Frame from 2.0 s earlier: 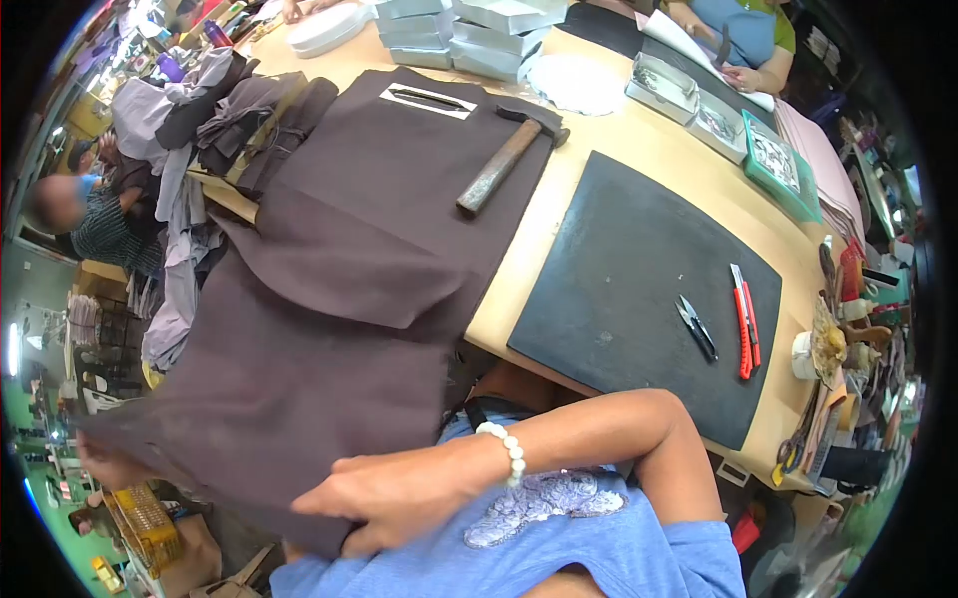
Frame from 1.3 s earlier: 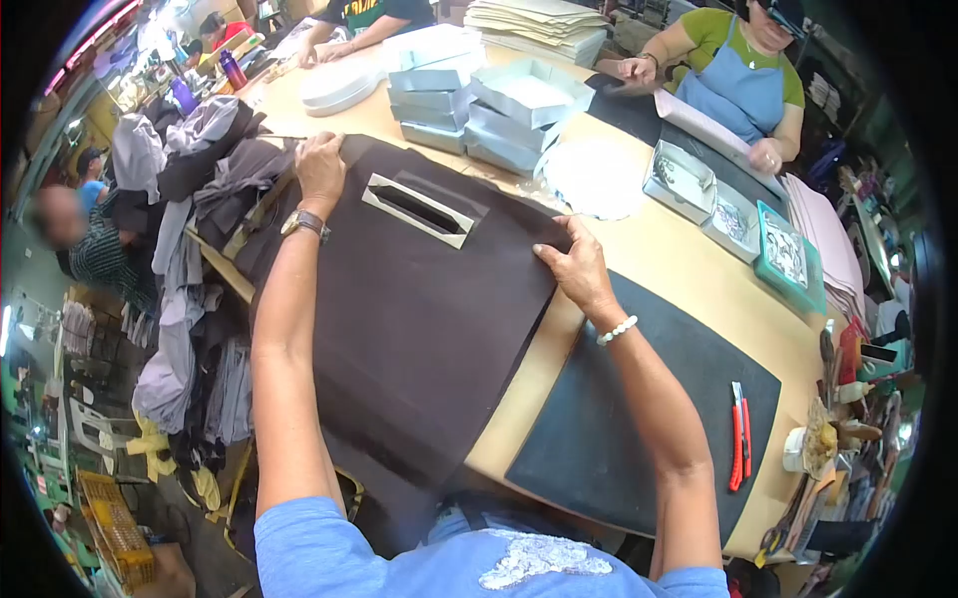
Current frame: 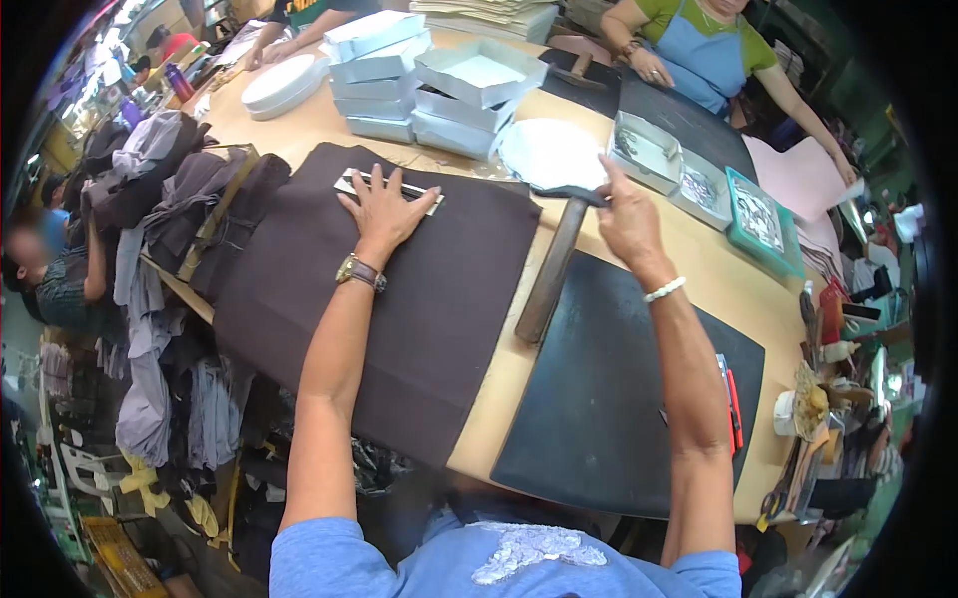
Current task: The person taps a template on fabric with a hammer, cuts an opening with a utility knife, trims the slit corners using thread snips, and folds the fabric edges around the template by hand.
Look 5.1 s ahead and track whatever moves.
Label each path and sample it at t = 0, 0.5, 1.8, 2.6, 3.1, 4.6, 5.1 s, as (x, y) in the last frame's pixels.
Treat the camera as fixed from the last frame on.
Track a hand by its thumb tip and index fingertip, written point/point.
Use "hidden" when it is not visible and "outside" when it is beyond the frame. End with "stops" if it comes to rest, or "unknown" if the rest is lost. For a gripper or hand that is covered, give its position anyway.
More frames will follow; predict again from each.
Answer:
dark brown fabric panel with cream slot template: hidden (694, 567) (742, 572) (525, 499) (506, 393) (614, 430) (588, 432)
claw hammer with wooden handle: (557, 254) (486, 282) (479, 275) stops
left hand: (436, 194)/(395, 171) (416, 190)/(390, 166) (655, 453)/(681, 355) (414, 503)/(398, 485) (501, 180)/(525, 157) (631, 472)/(659, 416) (610, 501)/(635, 478)
right hand: (606, 208)/(600, 155) (523, 238)/(529, 202) (769, 581)/(770, 571) (619, 534)/(630, 497) (621, 455)/(634, 420) (658, 506)/(695, 470) (698, 457)/(719, 432)

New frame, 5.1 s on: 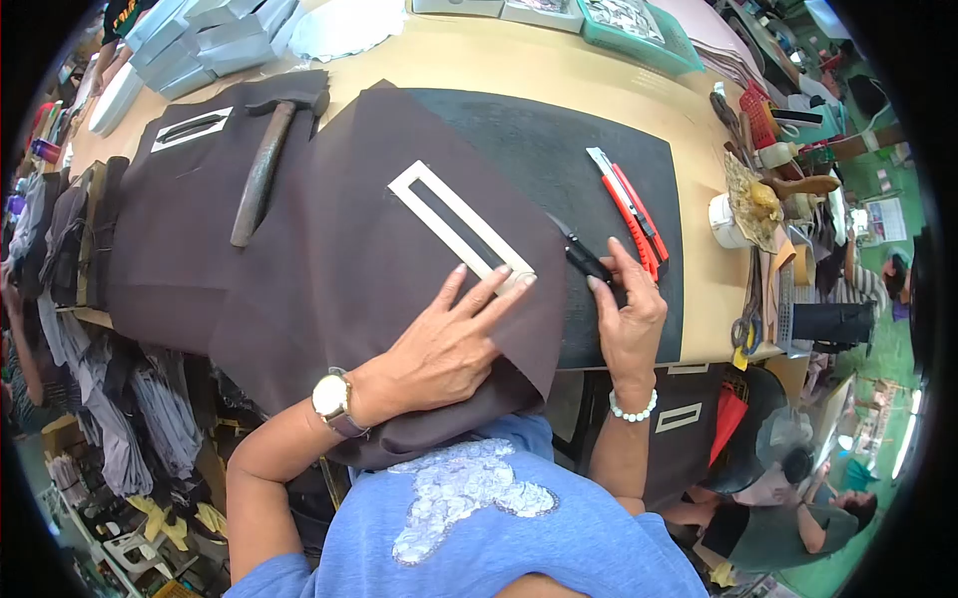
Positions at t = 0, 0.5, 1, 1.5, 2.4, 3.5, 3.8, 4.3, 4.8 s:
dark brown fabric panel with cream slot template: (389, 269) (403, 261) (403, 261) (403, 261) (433, 254) (403, 261) stops
black thread snips: (584, 256) (398, 319) (631, 311) (443, 301) (592, 299) hidden hidden hidden (581, 296)
red utility knife: (632, 211) (632, 211) (632, 211) (632, 211) (632, 211) (506, 210) (491, 207) (491, 204) (476, 174)
left hand: (489, 358)/(513, 321) (492, 370)/(516, 314) (525, 406)/(552, 337) (516, 393)/(540, 324) (431, 270)/(431, 203) (456, 201)/(435, 142) (463, 213)/(434, 142) (464, 214)/(434, 143) (468, 227)/(434, 143)
right hand: (602, 279)/(618, 239) (450, 353)/(451, 311) (625, 338)/(652, 314) (475, 344)/(483, 310) (594, 337)/(613, 316) (518, 244)/(502, 175) (508, 236)/(485, 173) (507, 238)/(484, 169) (506, 190)/(486, 161)

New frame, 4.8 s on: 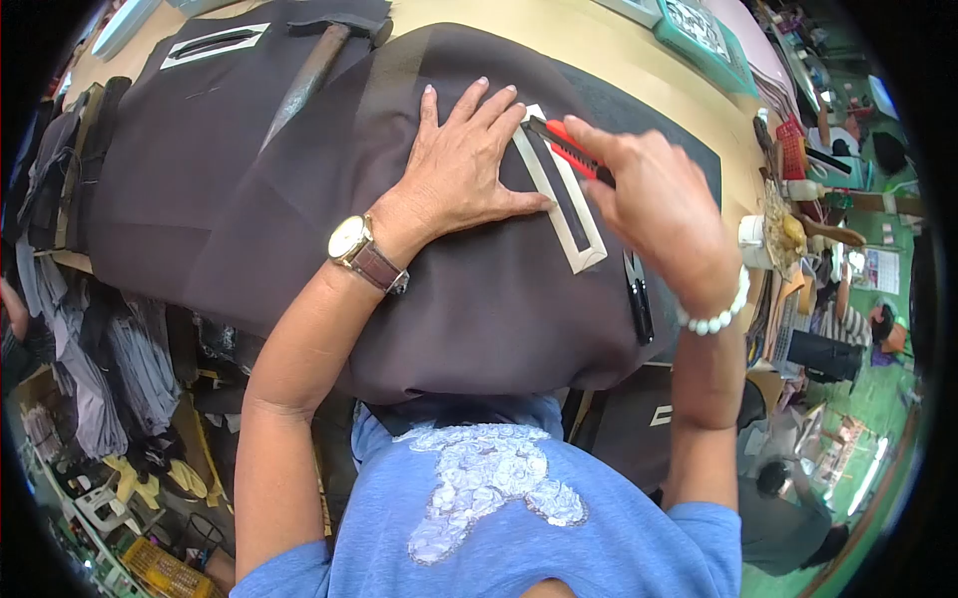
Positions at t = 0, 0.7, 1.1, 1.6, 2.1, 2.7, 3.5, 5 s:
dark brown fabric panel with cream slot template: (434, 224) (434, 224) (434, 224) (434, 224) (434, 224) (482, 251) (492, 247) (493, 258)
black thread snips: (639, 296) (639, 296) (639, 296) (639, 296) (639, 296) (682, 244) (569, 265) (541, 310)
red utility knife: (575, 151) (584, 177) (595, 220) (615, 281) (693, 209) (692, 227) stops
left hand: (540, 202)/(519, 104) (542, 206)/(521, 106) (540, 203)/(519, 105) (521, 156)/(481, 48) (381, 77)/(363, 89) (508, 108)/(499, 139) (533, 196)/(531, 182) (515, 251)/(516, 251)
right hand: (606, 176)/(588, 140) (604, 190)/(595, 164) (631, 258)/(604, 201) (636, 321)/(632, 254) (695, 228)/(724, 214) (678, 254)/(669, 238) (581, 254)/(577, 238) (556, 295)/(553, 290)

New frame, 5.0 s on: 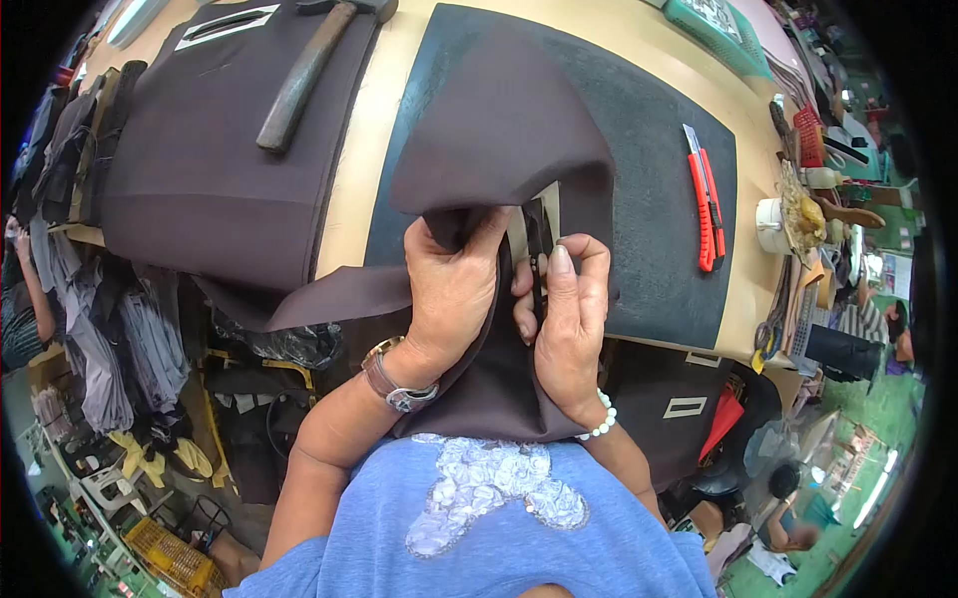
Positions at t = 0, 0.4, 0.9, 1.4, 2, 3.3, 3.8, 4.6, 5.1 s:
dark brown fabric panel with cream slot template: (497, 224) (490, 230) (493, 232) (502, 248) (461, 231) (455, 203) (445, 205) (428, 203) (427, 211)
black thread snips: (540, 266) (534, 264) (544, 269) (552, 265) (598, 270) (654, 292) (573, 264) (570, 248) (580, 248)
left hand: (509, 199)/(512, 200) (507, 210)/(484, 173) (502, 187)/(503, 171) (524, 211)/(529, 198) (460, 144)/(446, 115) (529, 185)/(534, 168) (507, 169)/(518, 163) (515, 172)/(527, 158) (530, 195)/(537, 185)
right hand: (556, 251)/(554, 248) (549, 248)/(552, 241) (561, 248)/(557, 237) (560, 234)/(550, 217) (560, 294)/(568, 234) (661, 277)/(642, 234) (578, 273)/(571, 241) (586, 222)/(581, 217) (587, 222)/(597, 216)

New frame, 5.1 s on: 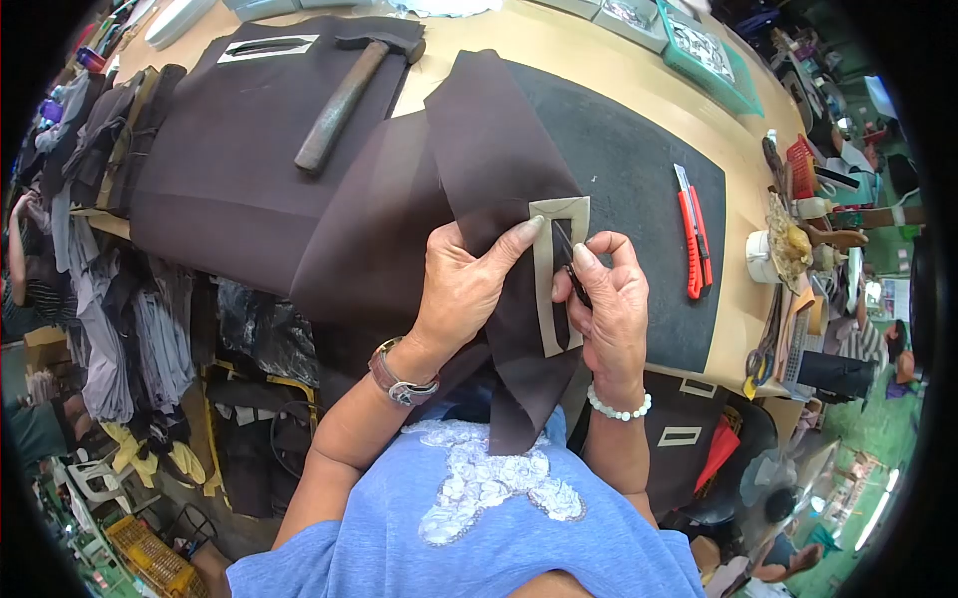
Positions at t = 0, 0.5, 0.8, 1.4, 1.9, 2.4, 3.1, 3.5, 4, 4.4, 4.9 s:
dark brown fabric panel with cream slot template: (449, 232) (448, 235) (446, 239) (447, 236) (451, 242) (464, 235) (449, 251) (441, 238) (430, 262) stops
black thread snips: (573, 269) (569, 272) (559, 265) (559, 292) (565, 283) (573, 293) (620, 214) (628, 221) stops
left hand: (532, 223)/(538, 216) (530, 225)/(536, 214) (532, 222)/(535, 218) (531, 234)/(535, 236) (539, 231)/(542, 226) (547, 221)/(550, 211) (536, 226)/(545, 215) (500, 202)/(497, 176) (530, 278)/(557, 264) (507, 262)/(512, 253) (492, 241)/(494, 232)
right hand: (580, 248)/(590, 244) (580, 248)/(581, 242) (571, 256)/(574, 253) (577, 272)/(578, 271) (577, 267)/(582, 270) (583, 267)/(575, 232) (615, 211)/(640, 177) (561, 309)/(579, 258) (554, 307)/(580, 270) (553, 313)/(559, 283) (563, 302)/(581, 269)

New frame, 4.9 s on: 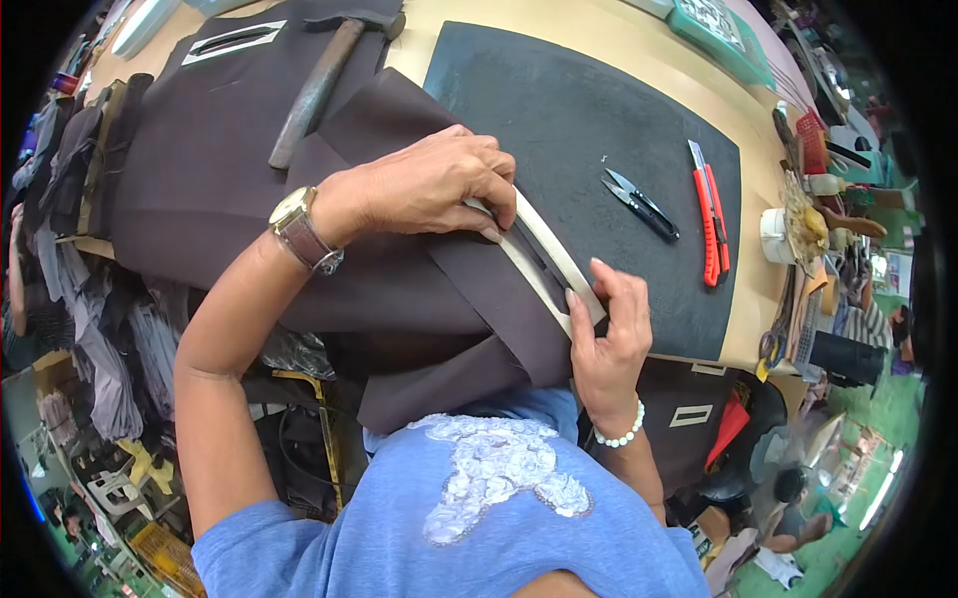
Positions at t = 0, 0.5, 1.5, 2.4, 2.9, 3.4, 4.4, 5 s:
dark brown fabric panel with cream slot template: (427, 266) (420, 264) (418, 275) (326, 58) (450, 101) (467, 120) (454, 113) (450, 130)
left hand: (493, 237)/(495, 227) (490, 237)/(490, 221) (457, 238)/(468, 178) (379, 33)/outside (345, 234)/(383, 147) (514, 241)/(508, 235) (488, 256)/(494, 247) (430, 274)/(418, 264)
right hand: (575, 299)/(593, 264) (536, 249)/(548, 184) (494, 245)/(525, 156) outside (703, 241)/(763, 217) (555, 252)/(555, 219) (570, 280)/(567, 256) (538, 238)/(556, 166)

